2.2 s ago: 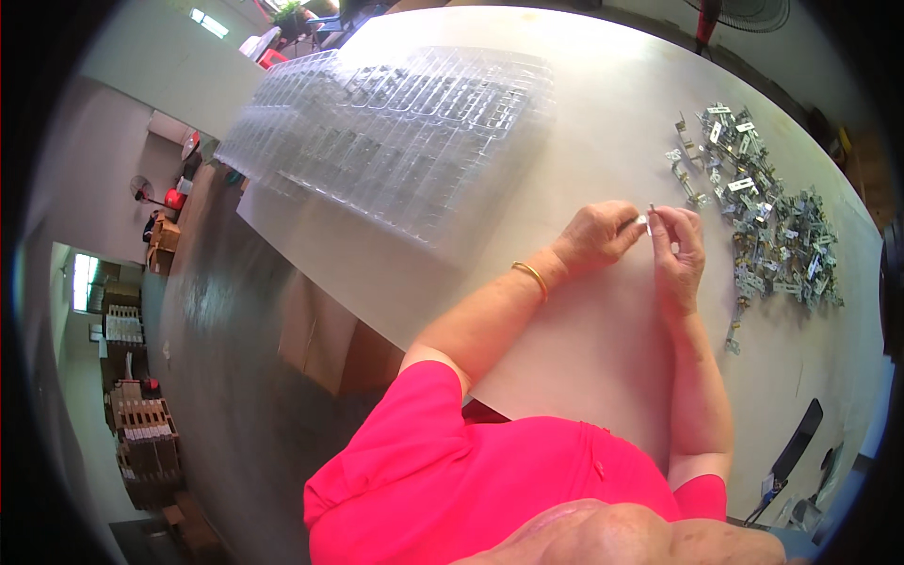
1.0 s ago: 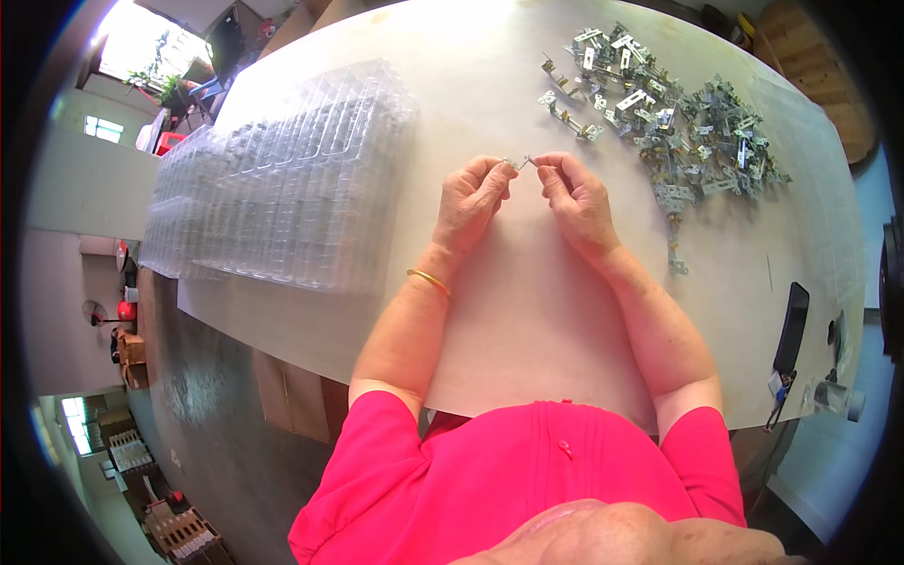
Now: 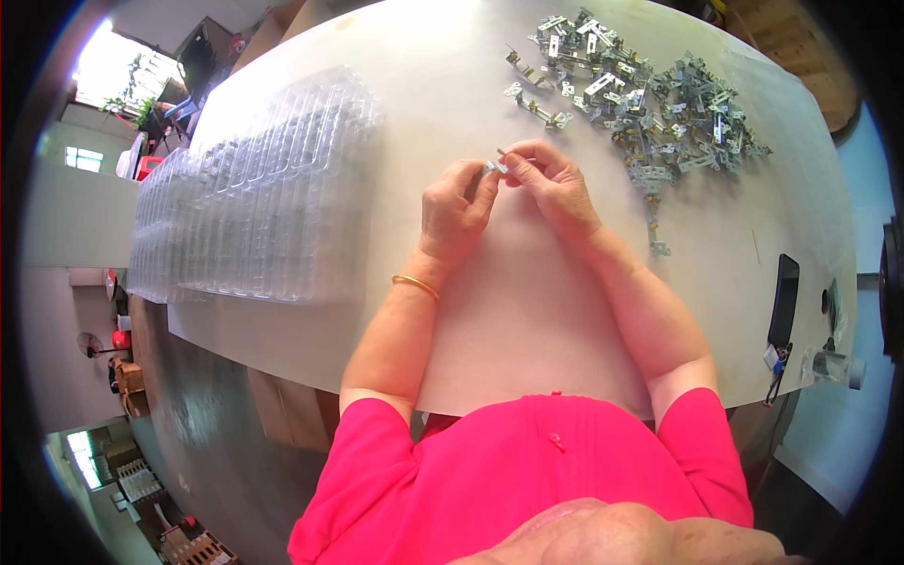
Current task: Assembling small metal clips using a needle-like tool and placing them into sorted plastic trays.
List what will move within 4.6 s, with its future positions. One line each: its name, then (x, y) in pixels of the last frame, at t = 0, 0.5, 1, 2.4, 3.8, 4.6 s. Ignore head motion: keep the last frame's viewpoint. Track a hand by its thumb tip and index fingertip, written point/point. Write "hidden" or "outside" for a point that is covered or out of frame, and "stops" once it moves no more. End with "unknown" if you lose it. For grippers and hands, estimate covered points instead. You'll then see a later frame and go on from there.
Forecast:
thin needle-like metal tool: (503, 154) (519, 143) (504, 150) (530, 138) (513, 148) (517, 158)
small metal clip: (494, 167) (506, 162) (483, 142) (515, 156) (220, 137) (247, 140)
left hand: (495, 173)/(488, 170) (494, 179)/(504, 166) (486, 171)/(480, 146) (504, 176)/(508, 160) (220, 145)/(216, 151) (244, 145)/(237, 155)
right hand: (511, 158)/(504, 158) (523, 147)/(516, 150) (515, 160)/(513, 155) (536, 147)/(527, 144) (520, 153)/(515, 151) (520, 163)/(515, 160)

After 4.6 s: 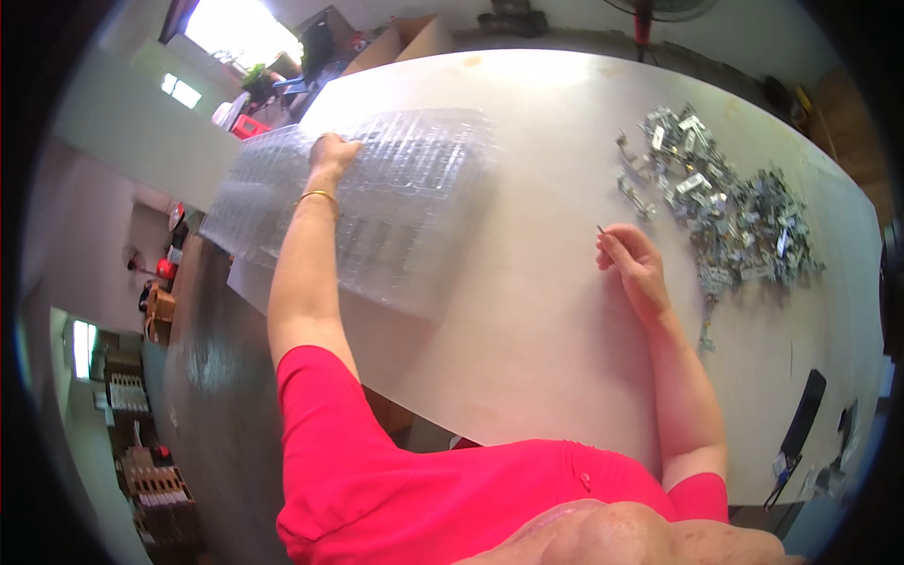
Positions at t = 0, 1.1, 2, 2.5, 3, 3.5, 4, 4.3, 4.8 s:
thin needle-like metal tool: (602, 232) (542, 277) (622, 230) (623, 235) (624, 238) (656, 230) (628, 232) (624, 236) (620, 229)
small metal clip: (634, 198) (623, 199) (607, 228) (609, 228) (619, 242) (631, 251) (617, 225) (613, 226) (624, 243)
left hand: (353, 146)/(343, 153) (598, 188)/(597, 185) (588, 239)/(595, 217) (587, 243)/(600, 219) (592, 249)/(613, 231) (601, 260)/(619, 242) (592, 240)/(597, 217) (592, 239)/(595, 214) (595, 249)/(608, 231)
right hand: (603, 237)/(599, 233) (559, 277)/(555, 272) (627, 242)/(622, 245) (628, 245)/(626, 241) (627, 248)/(627, 244) (653, 236)/(652, 230) (633, 243)/(632, 238) stops

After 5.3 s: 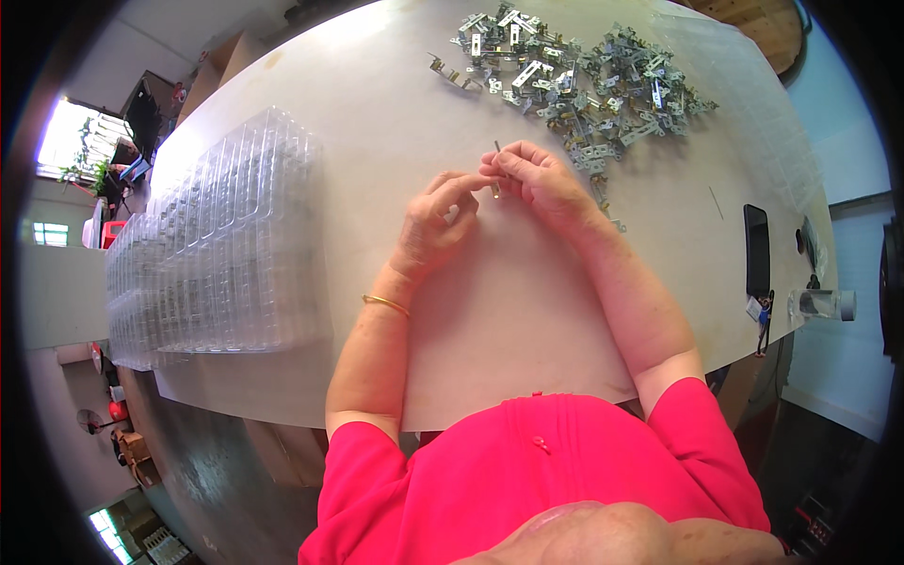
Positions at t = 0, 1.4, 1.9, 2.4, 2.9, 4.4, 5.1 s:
thin needle-like metal tool: (499, 148) (462, 169) (462, 171) (479, 158) (467, 166) stops
small metal clip: (496, 186) (447, 169) (455, 177) (478, 189) (450, 170) (467, 182) (455, 154)
left hand: (469, 198)/(481, 174) (438, 173)/(455, 176) (450, 180)/(451, 173) (469, 188)/(470, 182) (438, 176)/(458, 177) (462, 191)/(459, 184) (454, 185)/(452, 160)
right hand: (500, 158)/(489, 165) (474, 178)/(471, 179) (472, 183)/(473, 175) (483, 167)/(483, 163) (478, 178)/(477, 176) (483, 168)/(478, 171) (488, 168)/(489, 162)

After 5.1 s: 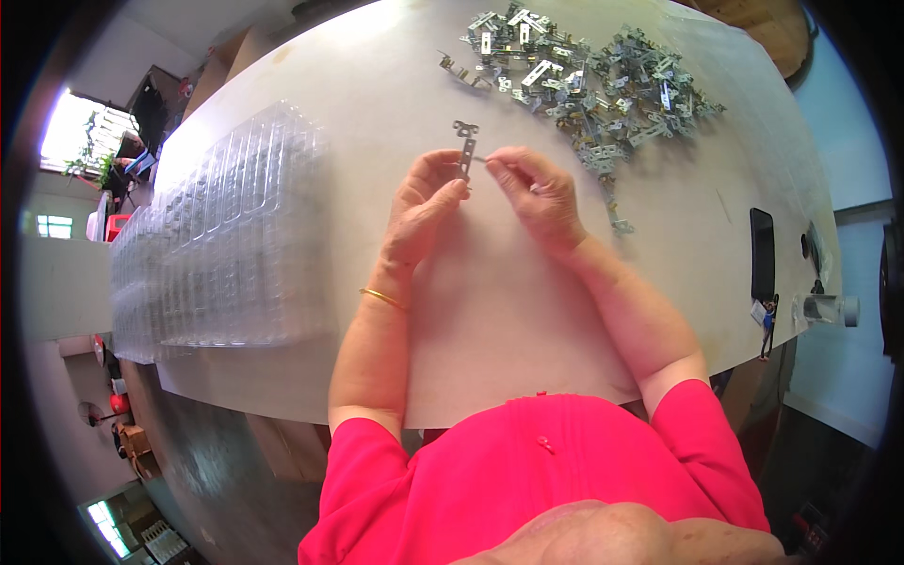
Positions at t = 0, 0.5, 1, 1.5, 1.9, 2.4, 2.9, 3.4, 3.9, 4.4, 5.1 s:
thin needle-like metal tool: (480, 160) (477, 170) (484, 163) (494, 159) (496, 155) (492, 155) (492, 158) (458, 185) (437, 217) (440, 215) (487, 180)
small metal clip: (466, 151) (471, 151) (465, 158) (458, 163) (378, 148) (262, 217) (203, 267) hidden hidden hidden hidden
small metal clip: (614, 209) (614, 209) (614, 209) (614, 209) (614, 209) (614, 209) (614, 209) (614, 209) (619, 220) (621, 192) (472, 181)
left hand: (465, 182)/(463, 157) (469, 188)/(460, 154) (454, 176)/(450, 164) (463, 175)/(449, 172) (371, 171)/(364, 169) (189, 269)/(188, 271) (202, 274)/(201, 278) (261, 211)/(256, 205) (609, 232)/(615, 210) (615, 237)/(622, 234) (432, 186)/(433, 189)
right hand: (499, 165)/(501, 160) (491, 185)/(490, 177) (496, 175)/(497, 173) (504, 168)/(501, 167) (507, 163)/(501, 163) (504, 164)/(499, 165) (503, 167)/(499, 167) (478, 189)/(476, 185) (462, 224)/(469, 221) (461, 217)/(466, 219) (503, 223)/(493, 222)

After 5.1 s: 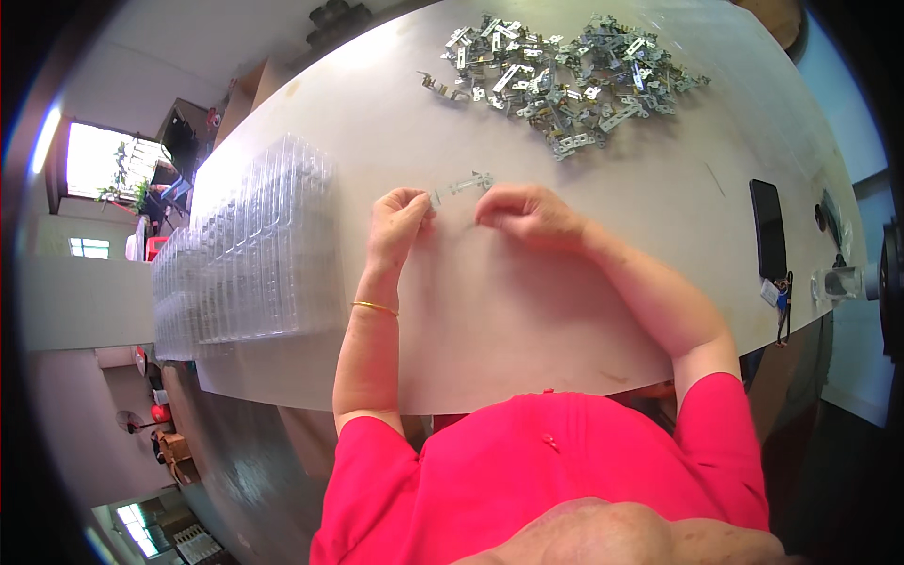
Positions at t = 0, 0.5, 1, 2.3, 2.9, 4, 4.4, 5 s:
thin needle-like metal tool: (466, 183) (494, 157) (472, 162) (470, 172) (492, 146) (473, 168) (485, 172) (478, 179)
small metal clip: (460, 186) (476, 181) (457, 166) (466, 176) (481, 184) (476, 177) stops
left hand: (424, 194)/(427, 196) (470, 186)/(464, 173) (444, 172)/(450, 173) (461, 183)/(460, 176) (473, 190)/(473, 182) (464, 182)/(467, 178) (480, 195)/(482, 191) (462, 177)/(468, 185)
right hand: (485, 221)/(476, 220) (507, 167)/(499, 171) (481, 169)/(480, 173) (484, 175)/(476, 171) (491, 155)/(490, 154) (489, 175)/(480, 173) (491, 175)/(485, 181) (488, 188)/(484, 185)

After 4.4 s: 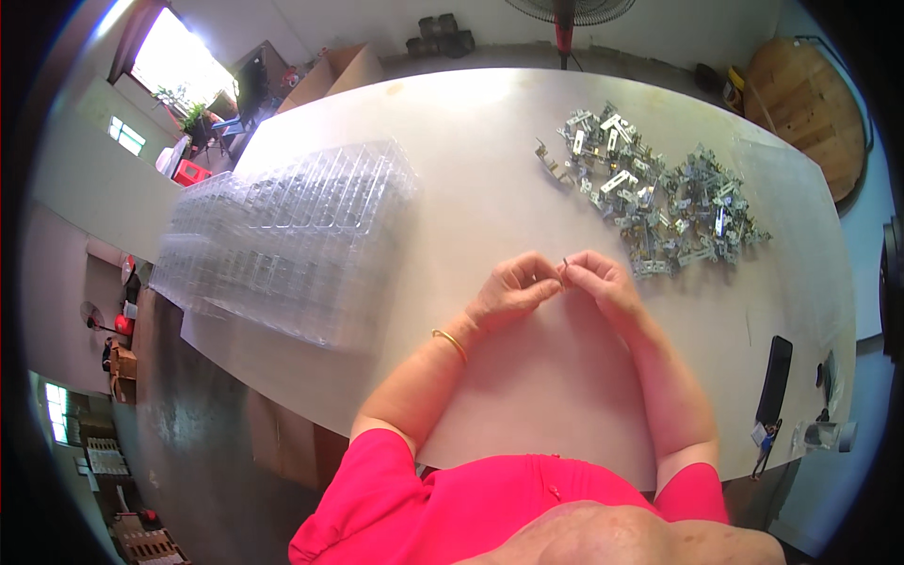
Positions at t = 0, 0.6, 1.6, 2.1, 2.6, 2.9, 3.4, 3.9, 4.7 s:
thin needle-like metal tool: (566, 263) (559, 268) (560, 253) (556, 257) (560, 264) (580, 249) (561, 250) (556, 255) (565, 252)
small metal clip: (558, 274) (555, 268) (540, 243) (541, 253) (553, 266) (566, 275) (544, 248) (550, 263) (553, 265)
left hand: (557, 283)/(559, 280) (546, 260)/(546, 267) (527, 247)/(539, 260) (534, 255)/(538, 264) (551, 272)/(547, 271) (557, 278)/(552, 277) (529, 245)/(538, 260) (542, 262)/(545, 272) (552, 278)/(547, 272)
right hand: (571, 268)/(562, 271) (565, 279)/(563, 275) (572, 262)/(564, 260) (563, 268)/(557, 265) (562, 274)/(560, 267) (577, 263)/(576, 255) (567, 263)/(563, 263) (566, 267)/(561, 265) (572, 260)/(566, 254)

